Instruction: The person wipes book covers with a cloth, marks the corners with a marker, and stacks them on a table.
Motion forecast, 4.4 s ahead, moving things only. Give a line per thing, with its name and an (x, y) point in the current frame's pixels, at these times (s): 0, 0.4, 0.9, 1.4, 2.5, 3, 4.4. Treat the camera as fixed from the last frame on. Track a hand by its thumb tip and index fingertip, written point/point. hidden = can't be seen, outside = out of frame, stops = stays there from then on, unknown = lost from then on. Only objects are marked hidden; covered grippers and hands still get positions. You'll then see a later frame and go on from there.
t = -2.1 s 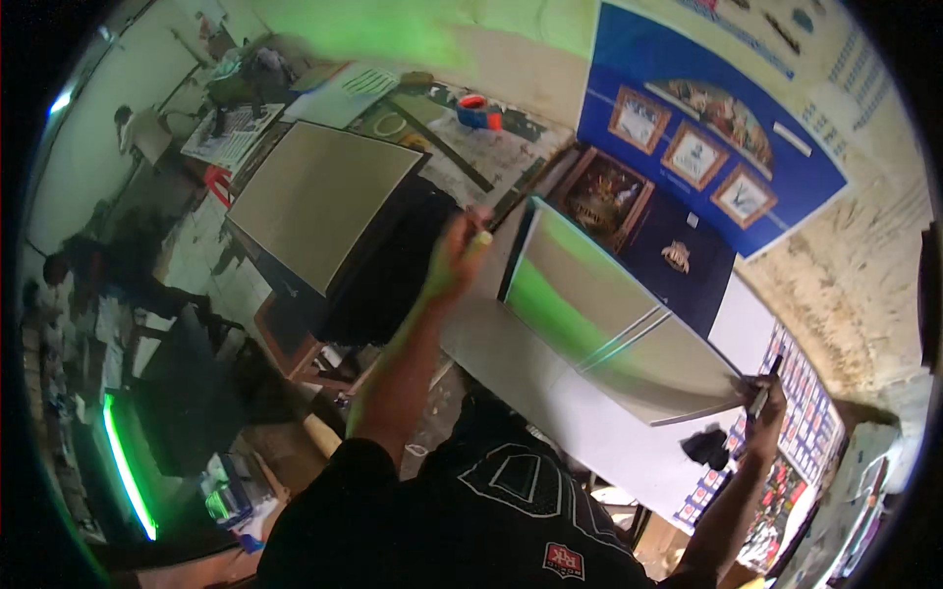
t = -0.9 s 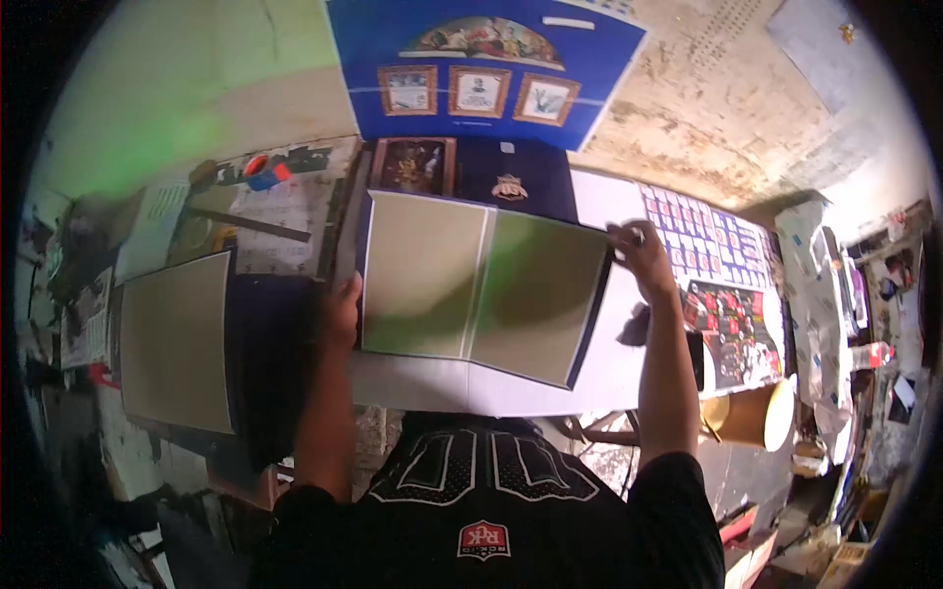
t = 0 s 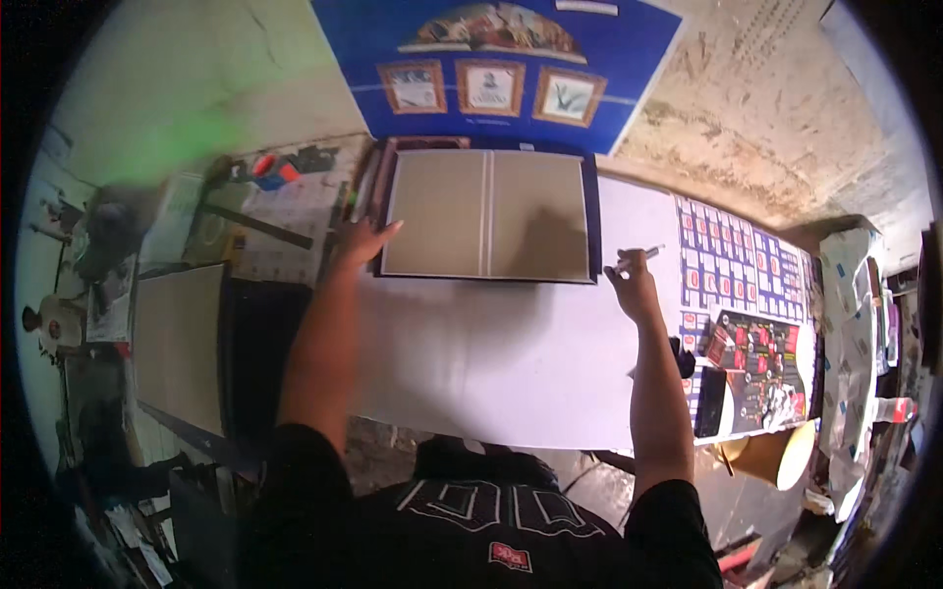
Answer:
whiteboard marker: (638, 258) (612, 269) (609, 262) (687, 289) (628, 256) stops
left hand: (384, 225)/(361, 217) (373, 286)/(346, 232) (395, 256)/(377, 232) (556, 241)/(550, 219) (588, 250)/(568, 213) stops
right hand: (597, 264)/(613, 245) (604, 283)/(607, 260) (579, 271)/(596, 253) (677, 278)/(672, 279) (612, 280)/(615, 263) stops

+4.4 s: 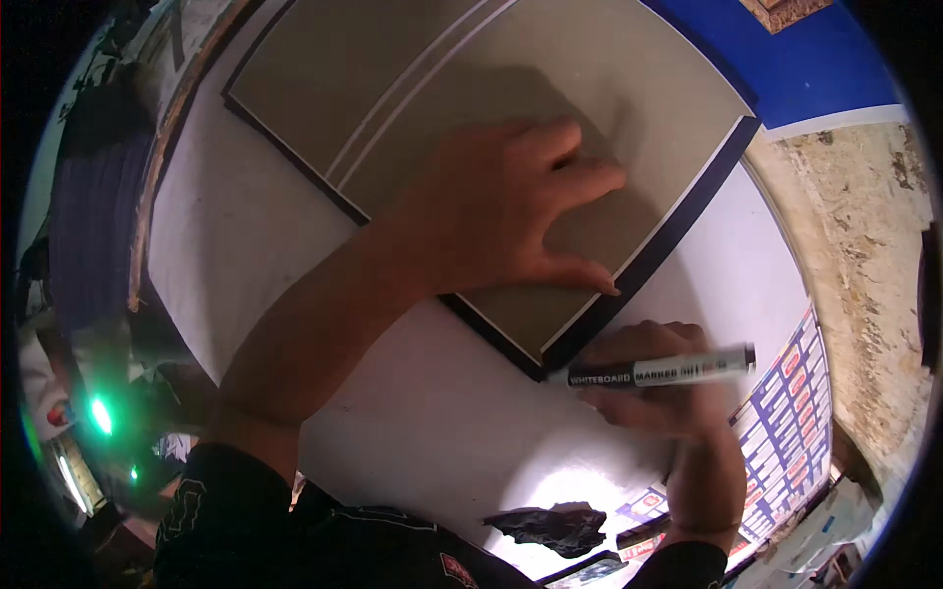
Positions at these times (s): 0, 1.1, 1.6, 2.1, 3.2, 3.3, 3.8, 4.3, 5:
whiteboard marker: (656, 370) (640, 399) (646, 395) (644, 390) (647, 401) (650, 389) (636, 401) (641, 403) (665, 385)
right hand: (581, 399)/(598, 362) (576, 398)/(586, 381) (573, 394)/(586, 373) (574, 393)/(585, 374) (578, 390)/(594, 377) (578, 389)/(594, 374) (575, 398)/(589, 380) (580, 395)/(594, 380) (583, 392)/(603, 368)

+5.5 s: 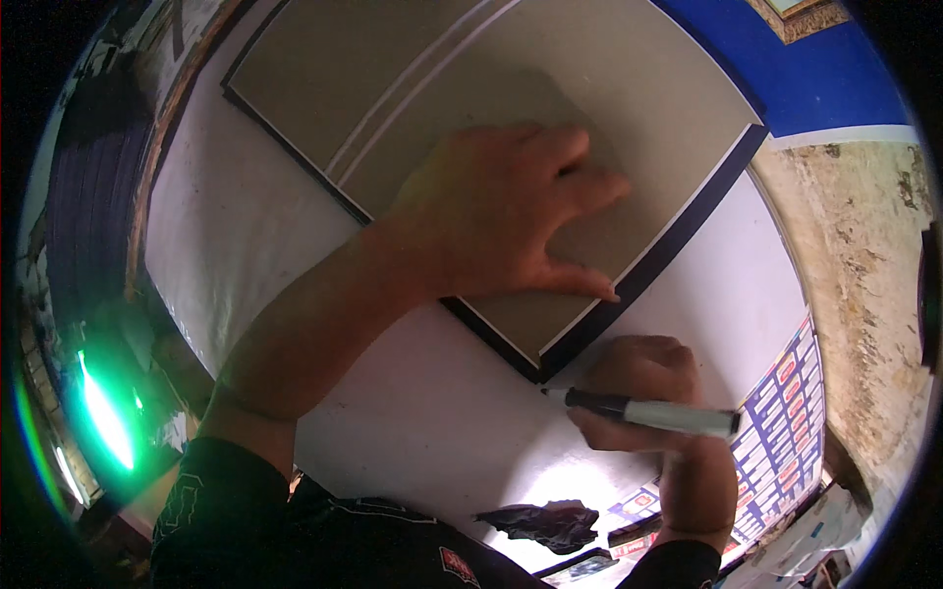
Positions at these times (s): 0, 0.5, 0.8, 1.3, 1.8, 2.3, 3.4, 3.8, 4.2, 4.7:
navy book cover with tan inside: hidden hidden hidden hidden hidden hidden (53, 200) (35, 279) hidden (276, 566)
whiteboard marker: (645, 411) (770, 358) (653, 519) (535, 457) (546, 463) (616, 376) (63, 258) hidden hidden outside
left hand: (595, 294)/(612, 182) (589, 277)/(617, 180) (598, 253)/(614, 168) (611, 252)/(628, 169) (614, 255)/(628, 174) (366, 244)/(377, 195) (73, 291)/(74, 281) unknown
right hand: (574, 402)/(595, 390) (726, 341)/(738, 297) (657, 480)/(685, 453) (539, 407)/(553, 416) (554, 419)/(563, 427) (588, 345)/(637, 336) (79, 251)/(59, 251) unknown

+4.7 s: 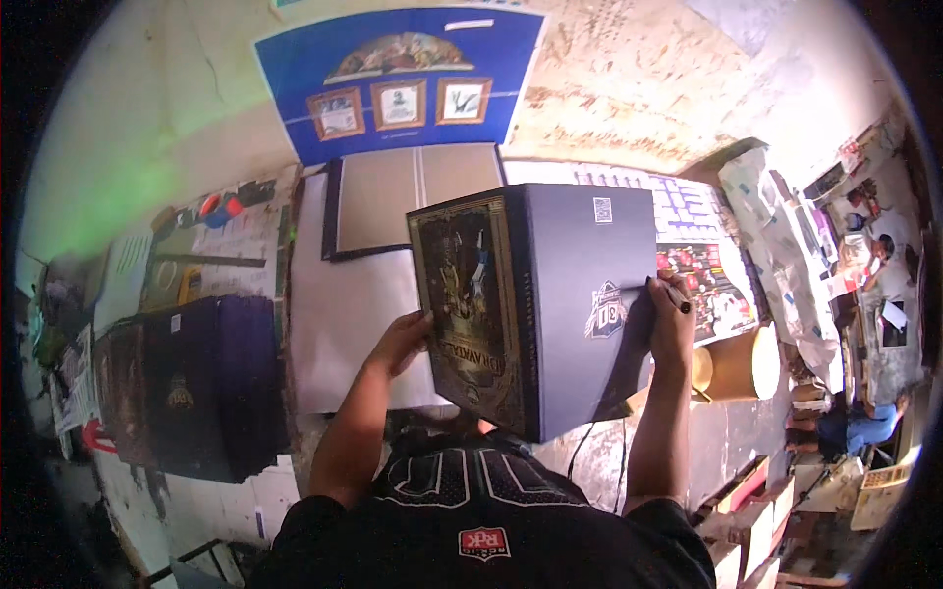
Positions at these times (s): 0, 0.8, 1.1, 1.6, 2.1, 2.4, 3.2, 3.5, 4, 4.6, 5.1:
navy book cover with tan inside: (526, 306) (438, 332) (437, 335) (439, 337) (436, 339) (435, 337) (430, 328) (420, 335) (436, 334) stops
whiteboard marker: (673, 294) (437, 365) (362, 361) (369, 354) (367, 352) (362, 351) (351, 366) (337, 370) (350, 361) (352, 356) (346, 350)
black cloth: (603, 293) (603, 293) (601, 292) (493, 377) (509, 386) (473, 384) (429, 361) (416, 365) (431, 374) (490, 283) (422, 350)
left hand: (425, 308)/(440, 311) (431, 390)/(428, 390) (372, 373)/(368, 377) (376, 369)/(371, 365) (375, 370)/(369, 370) (372, 367)/(366, 370) (364, 378)/(358, 372) (359, 381)/(358, 377) (360, 376)/(360, 373) (363, 368)/(364, 371) (360, 367)/(365, 369)
right hand: (652, 278)/(656, 272) (439, 391)/(428, 356) (582, 297)/(603, 278) (494, 402)/(499, 378) (510, 397)/(520, 378) (451, 405)/(457, 378) (435, 375)/(436, 347) (434, 394)/(437, 365) (431, 402)/(426, 379) (466, 310)/(482, 285) (418, 382)/(432, 357)

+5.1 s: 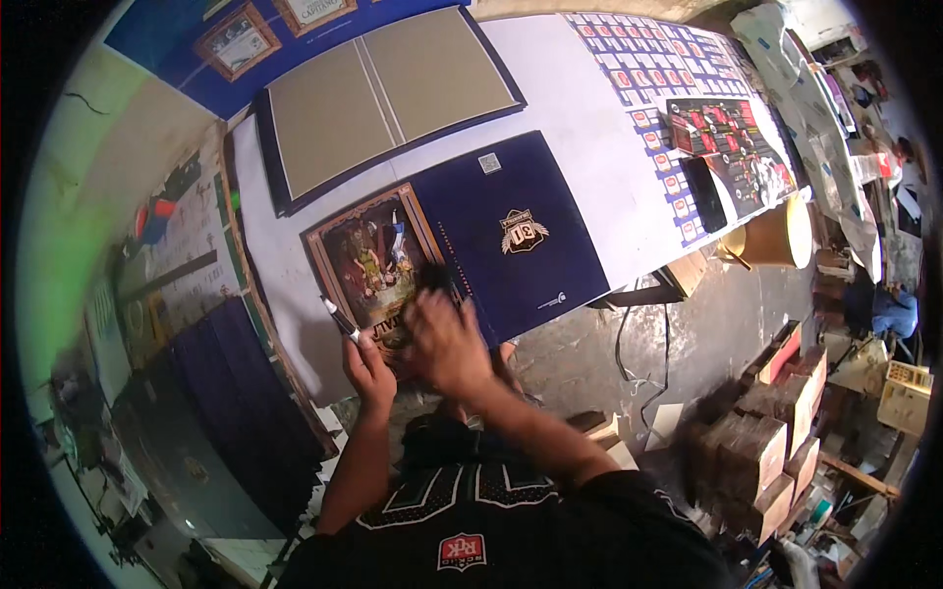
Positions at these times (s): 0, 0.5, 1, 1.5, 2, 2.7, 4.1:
whiteboard marker: (340, 318) (324, 337) (327, 356) (300, 342) (346, 315) (318, 343) (302, 361)
black cloth: (432, 287) (422, 310) (403, 289) (460, 309) (459, 206) (332, 267) (641, 218)
left hand: (363, 333)/(370, 331) (350, 346)/(361, 338) (346, 359)/(355, 348) (324, 354)/(339, 350) (361, 335)/(367, 339) (339, 353)/(347, 344) (320, 365)/(326, 372)
right hand: (438, 326)/(446, 291) (439, 344)/(431, 311) (407, 315)/(397, 279) (463, 340)/(461, 318) (441, 251)/(447, 215) (341, 327)/(322, 298) (585, 270)/(571, 226)

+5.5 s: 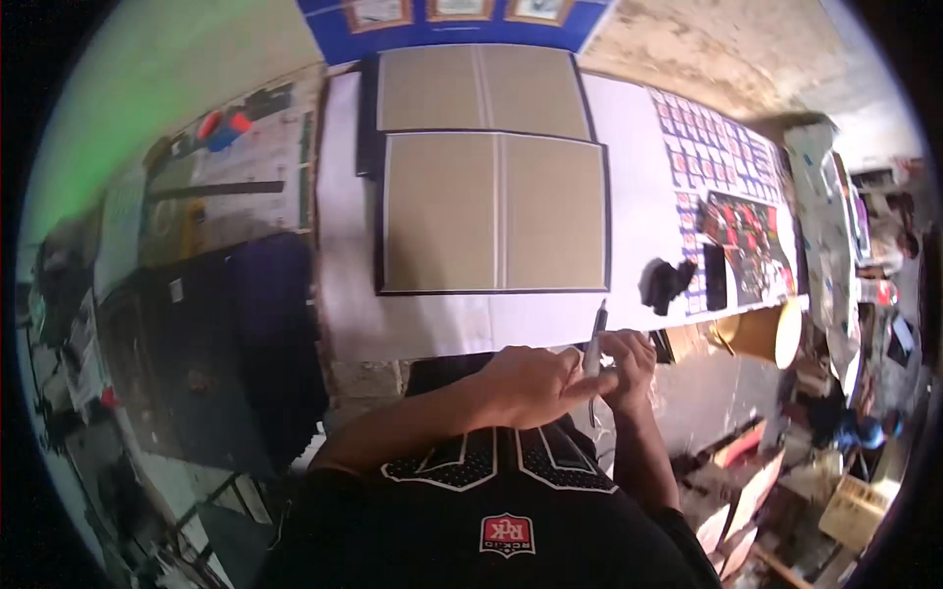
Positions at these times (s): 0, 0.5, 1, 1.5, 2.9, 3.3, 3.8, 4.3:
navy book cover with tan inside: (498, 211) (498, 211) (498, 211) (503, 214) (479, 87) stops
navy book cover with tan inside: (150, 368) (150, 368) (150, 368) (150, 368) (150, 368) (187, 387) (327, 277) (535, 210)
whiteboard marker: (595, 342) (657, 356) (679, 265) (645, 238) (547, 171) (263, 352) (531, 267) (704, 295)
left hand: (603, 380)/(564, 375) (625, 567)/(746, 416) (315, 250)/(319, 249) (380, 243)/(375, 252) (309, 364)/(252, 359) (329, 439)/(293, 429) (382, 382)/(400, 364) (485, 181)/(479, 162)
right hand: (598, 349)/(607, 331) (651, 352)/(655, 342) (661, 264)/(662, 258) (613, 241)/(632, 226) (523, 179)/(523, 158) (302, 358)/(268, 367) (532, 297)/(529, 300) (666, 294)/(686, 280)

